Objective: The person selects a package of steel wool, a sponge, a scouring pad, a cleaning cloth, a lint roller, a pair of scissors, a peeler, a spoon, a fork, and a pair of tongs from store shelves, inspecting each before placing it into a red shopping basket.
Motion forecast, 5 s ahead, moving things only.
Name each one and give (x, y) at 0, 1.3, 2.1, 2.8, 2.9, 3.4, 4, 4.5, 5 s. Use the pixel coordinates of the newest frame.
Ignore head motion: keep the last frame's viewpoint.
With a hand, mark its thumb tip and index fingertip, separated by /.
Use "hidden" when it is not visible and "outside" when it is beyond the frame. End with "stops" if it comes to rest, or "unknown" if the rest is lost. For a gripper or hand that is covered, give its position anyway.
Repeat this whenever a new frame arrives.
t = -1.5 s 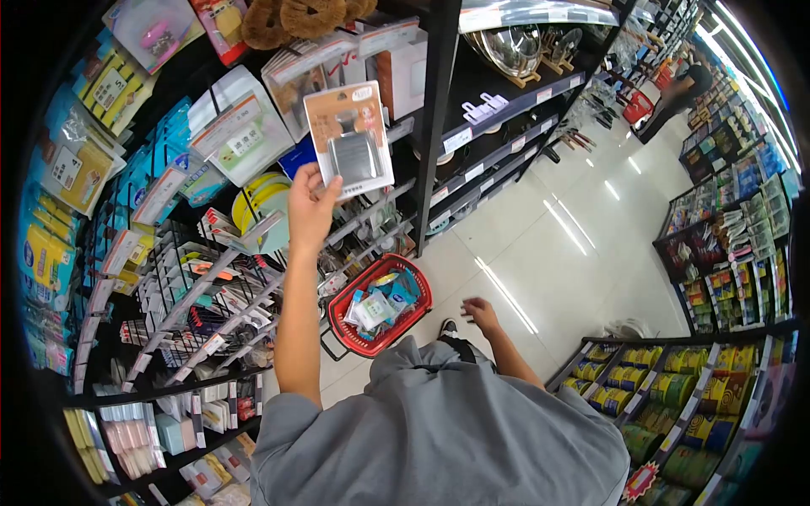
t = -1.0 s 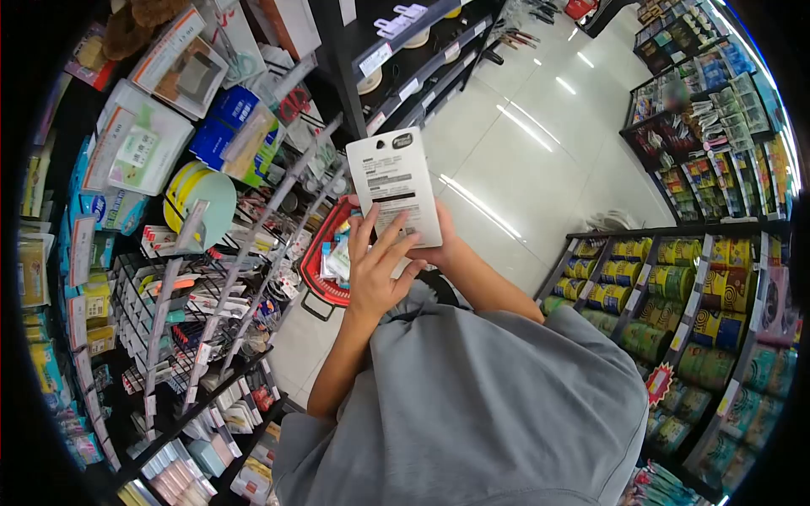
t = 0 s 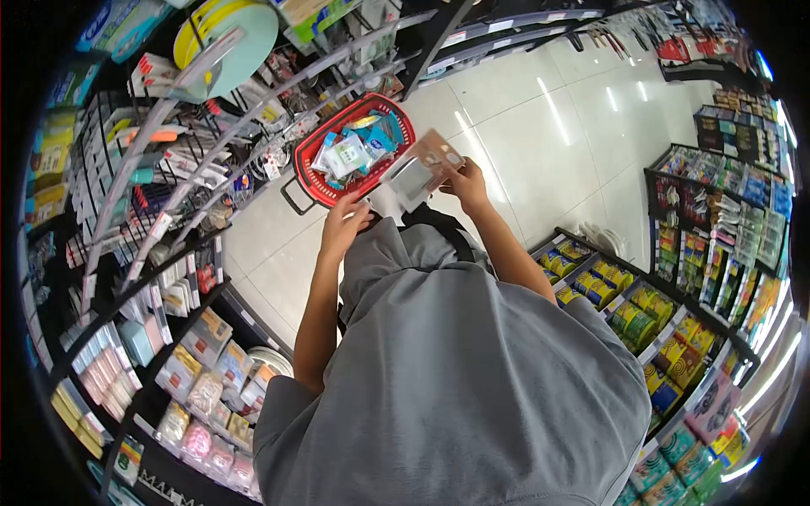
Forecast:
gray gadget in orange-and-white pack: (421, 170) (333, 176) stops
teal scissors on white card: hidden hidden outside outside outside outside (347, 162) (330, 187) (366, 190)
left hand: (364, 205)/(360, 196) (310, 184)/(308, 174) outside outside outside (464, 51)/(380, 8) (294, 283)/(354, 246) (309, 319)/(291, 291) (320, 305)/(306, 277)
right hand: (444, 165)/(444, 162) (449, 215)/(448, 215) (485, 208)/(484, 205) (518, 194)/(515, 191) (515, 188)/(514, 184) (496, 149)/(491, 143) (331, 238)/(320, 192) (300, 284)/(278, 234) (325, 253)/(314, 231)

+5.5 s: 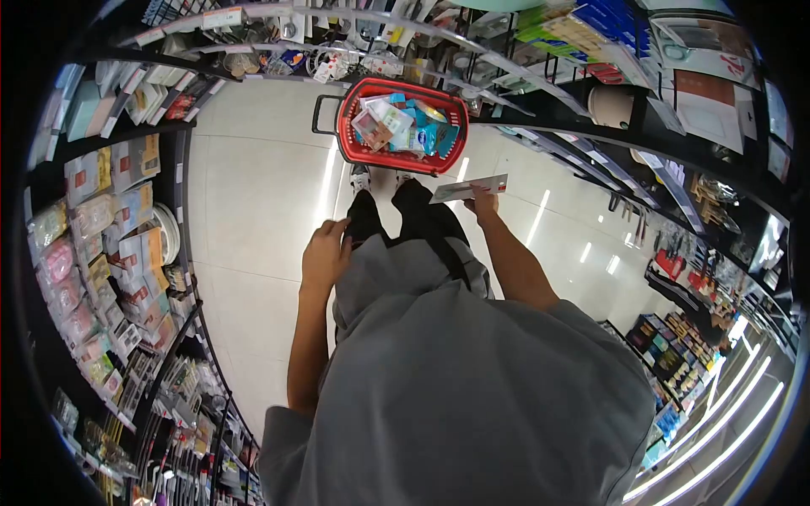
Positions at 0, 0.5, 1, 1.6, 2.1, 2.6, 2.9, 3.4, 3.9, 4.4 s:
teal scissors on white card: (470, 188) (386, 119) stops
metal utensil on narrow white card: hidden hidden hidden outside outside outside outside (141, 8) (104, 40) (120, 30)
left hand: (349, 239)/(349, 220) (377, 266)/(370, 249) (320, 261)/(314, 244) (286, 328)/(287, 326) (264, 294)/(262, 286) (186, 263)/(189, 258) (196, 262)/(198, 256) (167, 270)/(169, 264) (152, 246)/(157, 243) (167, 245)/(171, 242)
right hand: (471, 185)/(472, 182) (433, 183)/(432, 186) (438, 220)/(436, 217) (371, 209)/(376, 209) (264, 164)/(271, 164) (133, 21)/(146, 4) (136, 13)/outside (134, 12)/(141, 0) unknown

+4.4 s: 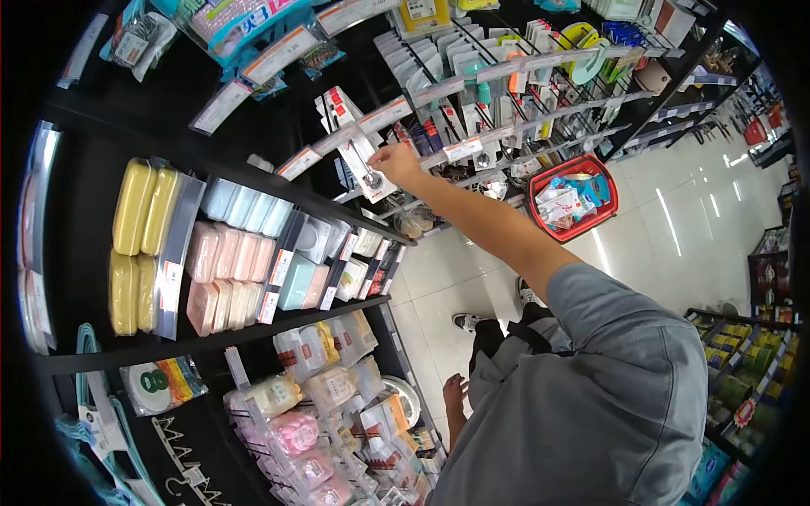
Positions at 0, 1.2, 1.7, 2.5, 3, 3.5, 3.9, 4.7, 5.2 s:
metal utensil on narrow white card: (367, 167) (472, 272) (527, 256) (527, 259) (564, 215) (572, 201) stops
packaged teal peeler: (427, 98) (427, 98) (427, 98) (427, 98) (427, 98) (427, 98) (427, 98) (434, 108) (494, 163)
left hand: (458, 376)/(459, 373) (491, 313)/(477, 299) (539, 308)/(553, 290) (546, 305)/(533, 289) (542, 319)/(530, 313) (560, 295)/(549, 285) (504, 211)/(497, 202) (420, 119)/(417, 118) (482, 178)/(479, 180)
right hand: (374, 166)/(372, 162) (504, 294)/(494, 270) (593, 248)/(539, 248) (560, 270)/(558, 271) (585, 234)/(584, 232) (586, 280)/(585, 278) (597, 281)/(594, 284) (576, 265)/(574, 266) (571, 240)/(569, 236)

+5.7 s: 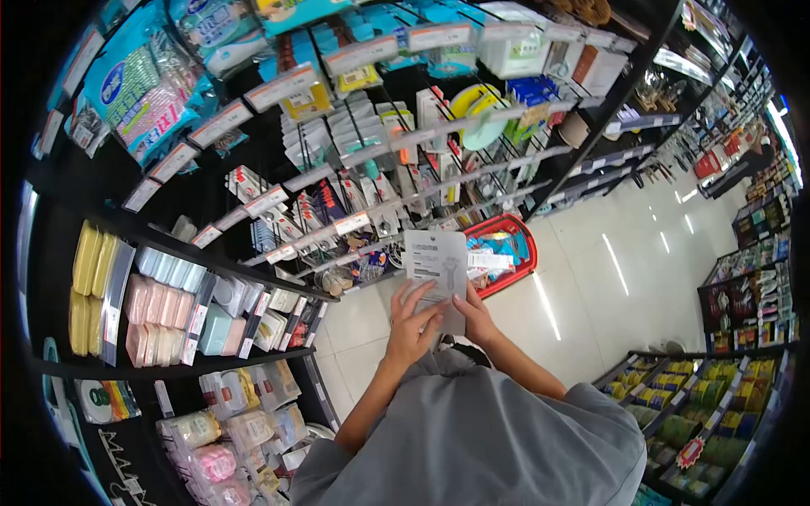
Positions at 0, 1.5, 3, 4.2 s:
packaged teal peeler: (435, 278) (466, 320) (517, 257) (517, 257)
left hand: (436, 315)/(432, 290) (417, 356)/(412, 343) (304, 113)/(287, 105) (360, 175)/(357, 169)
right hand: (450, 300)/(449, 272) (468, 319)/(468, 319) (465, 351)/(464, 350) (466, 345)/(466, 343)

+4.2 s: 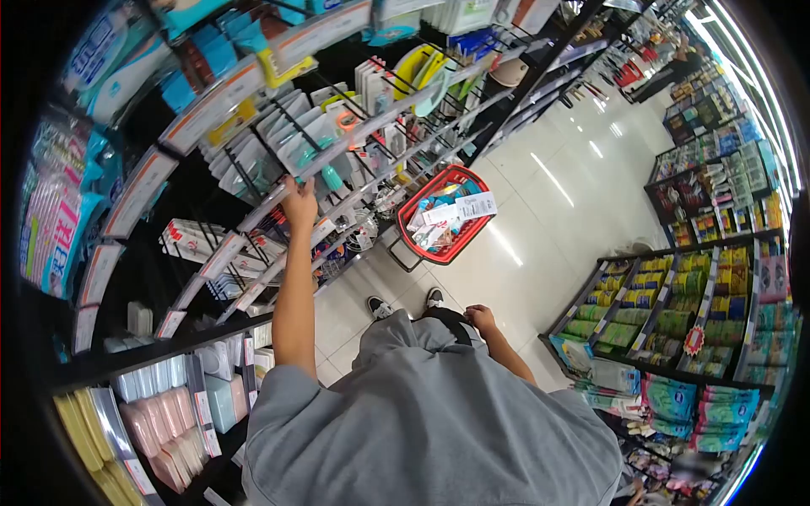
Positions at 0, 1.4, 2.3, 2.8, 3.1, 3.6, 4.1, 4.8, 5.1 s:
packaged teal peeler: (263, 180) (447, 275) (438, 233) stops
packaged orange peeler: (351, 130) (351, 130) (351, 130) (351, 130) (351, 130) (340, 130) (396, 166) (488, 173) (458, 176)
left hand: (312, 179)/(305, 174) (457, 276)/(453, 267) (392, 364)/(395, 368) (420, 255)/(416, 247) (403, 176)/(391, 166) (353, 136)/(333, 136) (407, 166)/(400, 167) (485, 214)/(484, 184) (459, 191)/(459, 189)
right hand: (467, 311)/(465, 309) (471, 278)/(467, 256) (462, 279)/(459, 276) (483, 304)/(478, 301) (488, 298)/(484, 295) (499, 299)/(496, 298) (480, 249)/(477, 246) (493, 192)/(471, 184) (475, 206)/(473, 183)

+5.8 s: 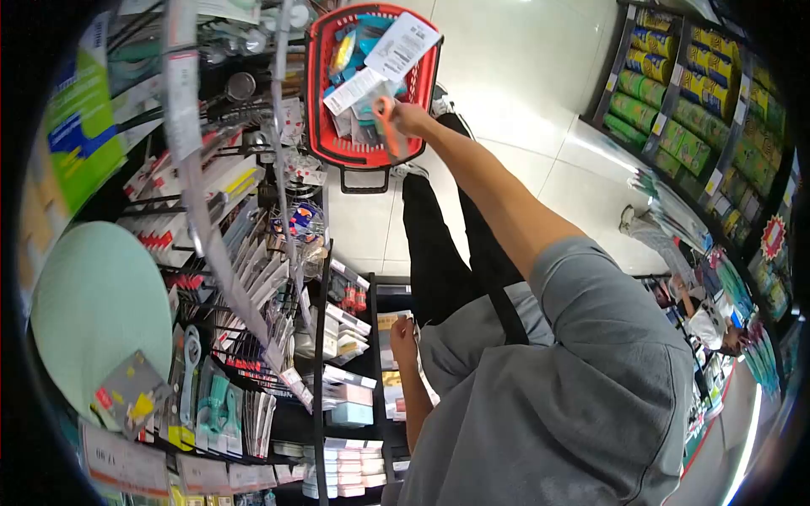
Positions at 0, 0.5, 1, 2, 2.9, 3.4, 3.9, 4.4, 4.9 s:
packaged orange peeler: (385, 121) (342, 116) (342, 116) (342, 116) (342, 116) (342, 116) (342, 116) (342, 116) hidden
blue-and-green pack of wooden utensils: (63, 152) (63, 152) (63, 152) (63, 152) (63, 152) (63, 152) hidden (324, 12) (561, 320)
left hand: (410, 319)/(407, 314) (389, 300)/(384, 291) (373, 293)/(369, 284) (164, 375)/(156, 365) (147, 419)/(130, 430) (202, 391)/(189, 398) unknown
right hand: (401, 125)/(395, 121) (486, 193)/(476, 187) (517, 240)/(517, 235) (535, 215)/(534, 207) (538, 204)/(536, 197) (541, 208)/(539, 203) (552, 208)/(548, 202) (562, 180)/(558, 175) (651, 331)/(641, 288)

